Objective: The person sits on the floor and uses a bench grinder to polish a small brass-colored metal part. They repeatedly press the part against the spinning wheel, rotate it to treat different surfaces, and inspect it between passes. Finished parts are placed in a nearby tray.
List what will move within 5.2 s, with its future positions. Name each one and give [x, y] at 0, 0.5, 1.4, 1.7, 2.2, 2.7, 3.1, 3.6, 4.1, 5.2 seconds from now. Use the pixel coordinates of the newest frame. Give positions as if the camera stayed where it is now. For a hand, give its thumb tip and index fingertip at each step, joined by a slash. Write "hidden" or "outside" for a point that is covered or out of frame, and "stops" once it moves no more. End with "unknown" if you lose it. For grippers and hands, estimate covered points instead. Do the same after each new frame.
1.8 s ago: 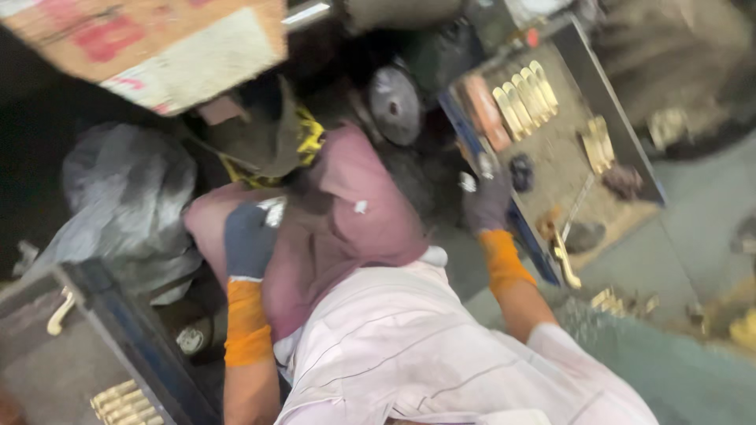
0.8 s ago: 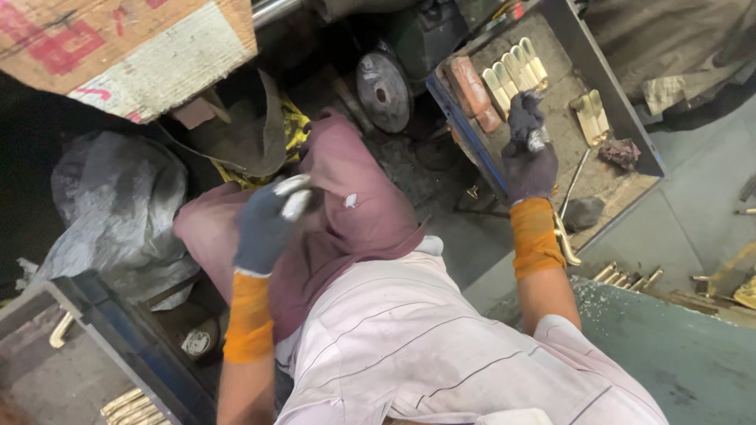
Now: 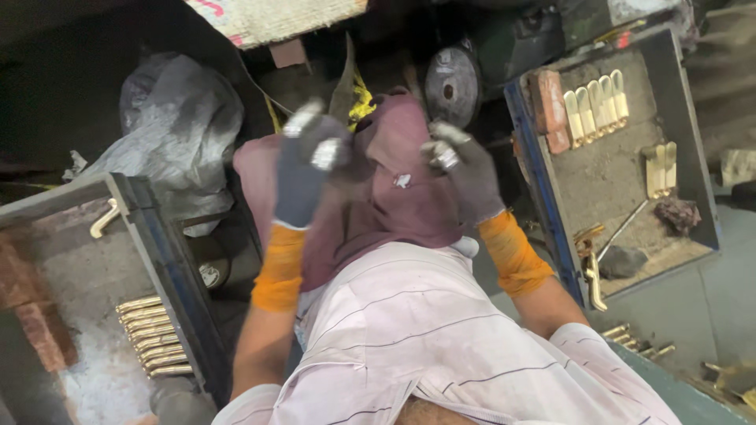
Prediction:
brass lever handle: [574, 117] [574, 117] [566, 120] [571, 155] [568, 161] [604, 152] [448, 127] [219, 219] [127, 275] [142, 271]
left hand: [346, 151]/[346, 131] [256, 161]/[240, 152] [275, 174]/[271, 157] [234, 170]/[230, 153] [267, 172]/[259, 158] [260, 163]/[254, 152] [354, 167]/[348, 140] [343, 204]/[324, 155] [310, 197]/[324, 156] [337, 182]/[341, 144]
right hand: [442, 150]/[436, 131] [567, 159]/[586, 152] [560, 155]/[568, 154] [564, 184]/[581, 174] [550, 188]/[569, 188] [575, 186]/[573, 192] [510, 149]/[525, 126] [400, 174]/[411, 140] [391, 227]/[387, 189] [383, 232]/[390, 193]

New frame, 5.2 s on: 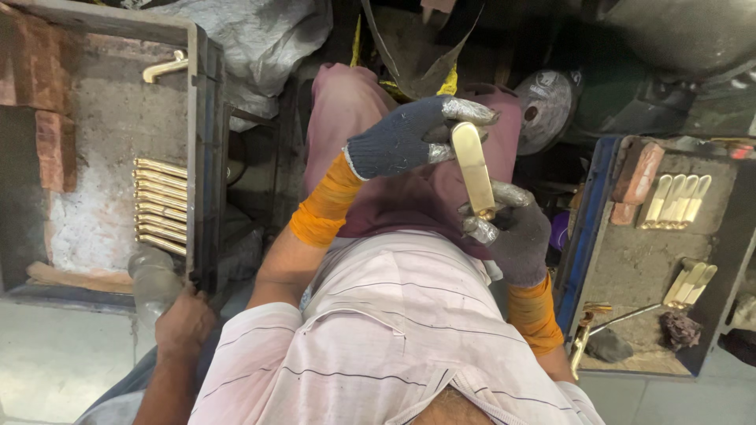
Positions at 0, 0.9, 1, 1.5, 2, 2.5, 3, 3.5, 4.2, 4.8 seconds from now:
brass lever handle: [474, 170] [462, 157] [466, 153] [411, 133] [395, 128] [396, 124] [394, 127] [391, 125] [395, 124] [380, 123]
reddish-brown polishing compound bar: [639, 172] [639, 172] [639, 172] [639, 172] [671, 145] [449, 76] [432, 65] [438, 63] [459, 67] [609, 114]
left hand: [456, 152]/[481, 118] [441, 163]/[454, 120] [437, 160]/[451, 119] [384, 128]/[392, 100] [372, 131]/[375, 104] [377, 134]/[379, 107] [377, 135]/[378, 108] [377, 135]/[376, 107] [380, 131]/[377, 104] [378, 128]/[372, 99]
right hand: [467, 219]/[491, 186] [485, 190]/[496, 157] [488, 189]/[502, 155] [583, 130]/[616, 109] [658, 144]/[690, 134] [463, 70]/[445, 64] [444, 54]/[428, 51] [428, 77]/[432, 62] [466, 60]/[453, 54] [634, 119]/[616, 100]

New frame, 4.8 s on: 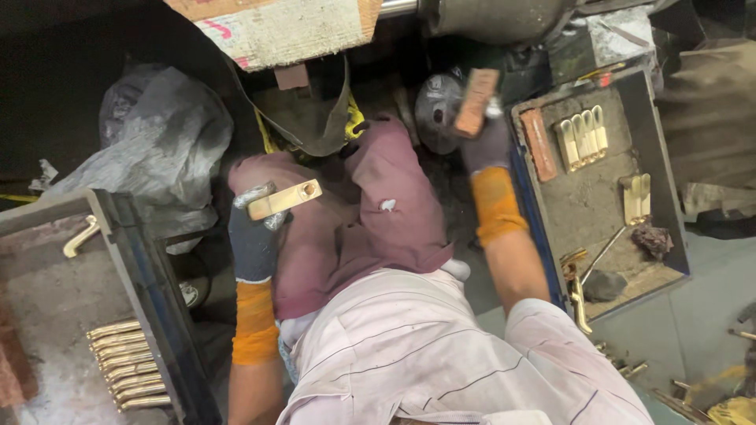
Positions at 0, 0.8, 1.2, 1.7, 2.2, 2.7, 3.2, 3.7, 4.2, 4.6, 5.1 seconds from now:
brass lever handle: [285, 199] [311, 187] [313, 182] [288, 139] [289, 122] [288, 120] [288, 122] [285, 124] [283, 127] [306, 153] [324, 189]
reddish-brown polishing compound bar: [476, 103] [552, 135] stops
left hand: [285, 204]/[267, 183] [301, 195]/[283, 174] [306, 196]/[286, 172] [285, 158]/[266, 138] [288, 140]/[274, 125] [288, 137]/[273, 123] [291, 139]/[270, 128] [295, 142]/[275, 136] [292, 150]/[272, 145] [324, 203]/[305, 193] [304, 195]/[304, 172]
right hand: [498, 98]/[477, 88] [450, 127]/[453, 112] [342, 184]/[329, 159] [314, 132]/[302, 123] [312, 115]/[302, 113] [310, 115]/[303, 112] [306, 112]/[298, 112] [298, 110]/[287, 109] [298, 114]/[295, 119] [304, 190]/[299, 171] [331, 223]/[320, 199]

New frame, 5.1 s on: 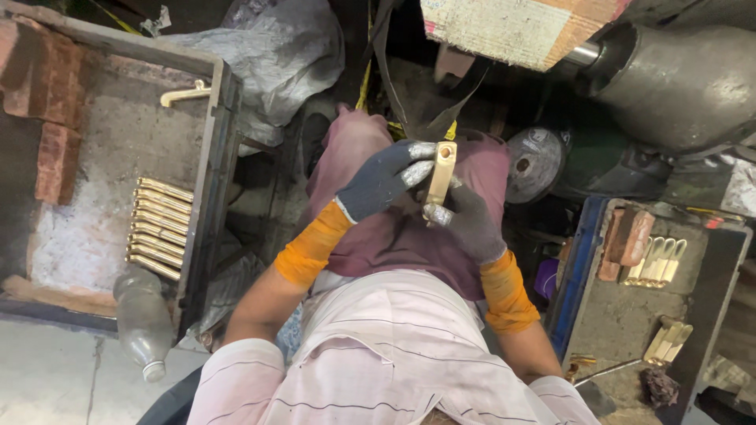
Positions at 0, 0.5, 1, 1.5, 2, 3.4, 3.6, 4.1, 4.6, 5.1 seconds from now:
brass lever handle: [442, 175] [445, 165] [442, 104] [440, 98] [436, 97] [446, 165] [453, 170] [459, 182] [461, 150] [443, 101]
left hand: [424, 169]/[436, 151] [425, 157]/[432, 143] [433, 95]/[441, 98] [432, 92]/[434, 100] [430, 92]/[432, 100] [431, 153]/[443, 140] [435, 164]/[447, 147] [444, 176]/[458, 156] [442, 145]/[451, 131] [438, 96]/[442, 104]
right hand: [428, 207]/[427, 181] [436, 197]/[443, 162] [440, 116]/[437, 114] [446, 108]/[442, 110] [442, 108]/[441, 112] [435, 200]/[434, 167] [440, 205]/[439, 171] [447, 216]/[441, 182] [452, 174]/[453, 153] [448, 112]/[448, 119]

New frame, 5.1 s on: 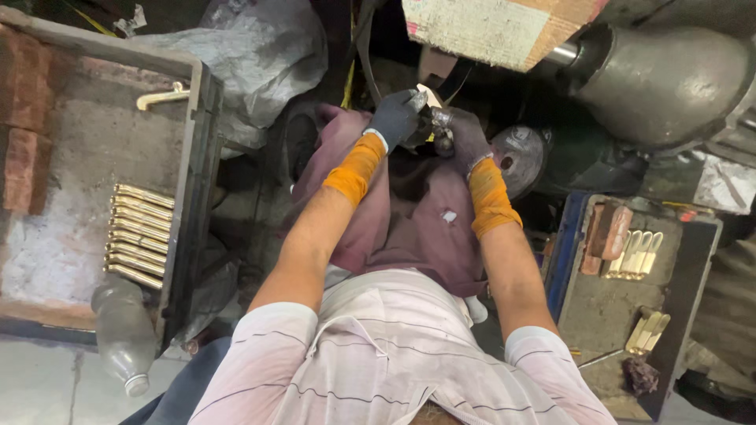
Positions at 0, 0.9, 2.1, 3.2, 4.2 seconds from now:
brass lever handle: [431, 99] [425, 95] [442, 165] [444, 163] [408, 104]
left hand: [426, 95]/[429, 102] [417, 89]/[419, 91] [429, 151]/[439, 136] [419, 169]/[398, 149] [402, 116]/[397, 94]
right hand: [436, 110]/[436, 116] [429, 105]/[427, 111] [434, 184]/[428, 161] [471, 176]/[482, 140] [439, 108]/[425, 97]

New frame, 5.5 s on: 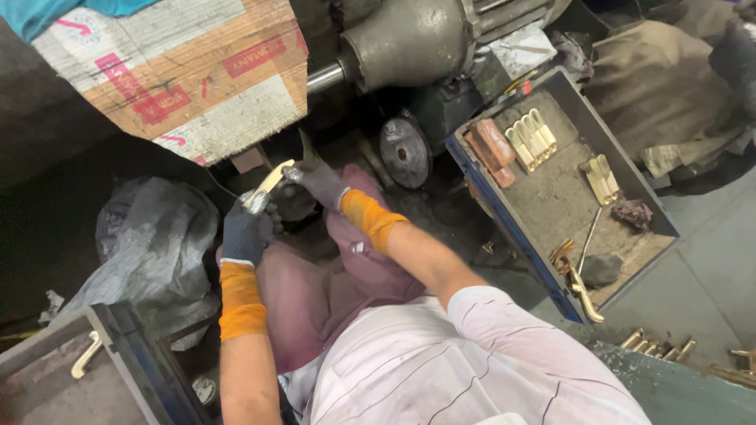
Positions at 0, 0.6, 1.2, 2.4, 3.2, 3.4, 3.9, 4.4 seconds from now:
brass lever handle: [270, 181] [289, 202] [281, 187] [267, 189] [287, 199] [291, 200] [288, 191] [274, 184]
reddish-brown polishing compound bar: [495, 142] [495, 142] [489, 121] [283, 197] [482, 127] [484, 133] stops
left hand: [260, 203]/[264, 189] [280, 216]/[269, 197] [275, 201]/[259, 189] [269, 202]/[255, 189] [281, 211]/[268, 200] [285, 214]/[273, 201] [281, 204]/[269, 191] [275, 199]/[251, 186]
right hand: [288, 172]/[284, 177] [405, 161]/[413, 133] [482, 129]/[505, 111] [289, 191]/[288, 180] [476, 141]/[491, 121] [479, 143]/[502, 116] [325, 181]/[316, 165] [299, 172]/[287, 170]

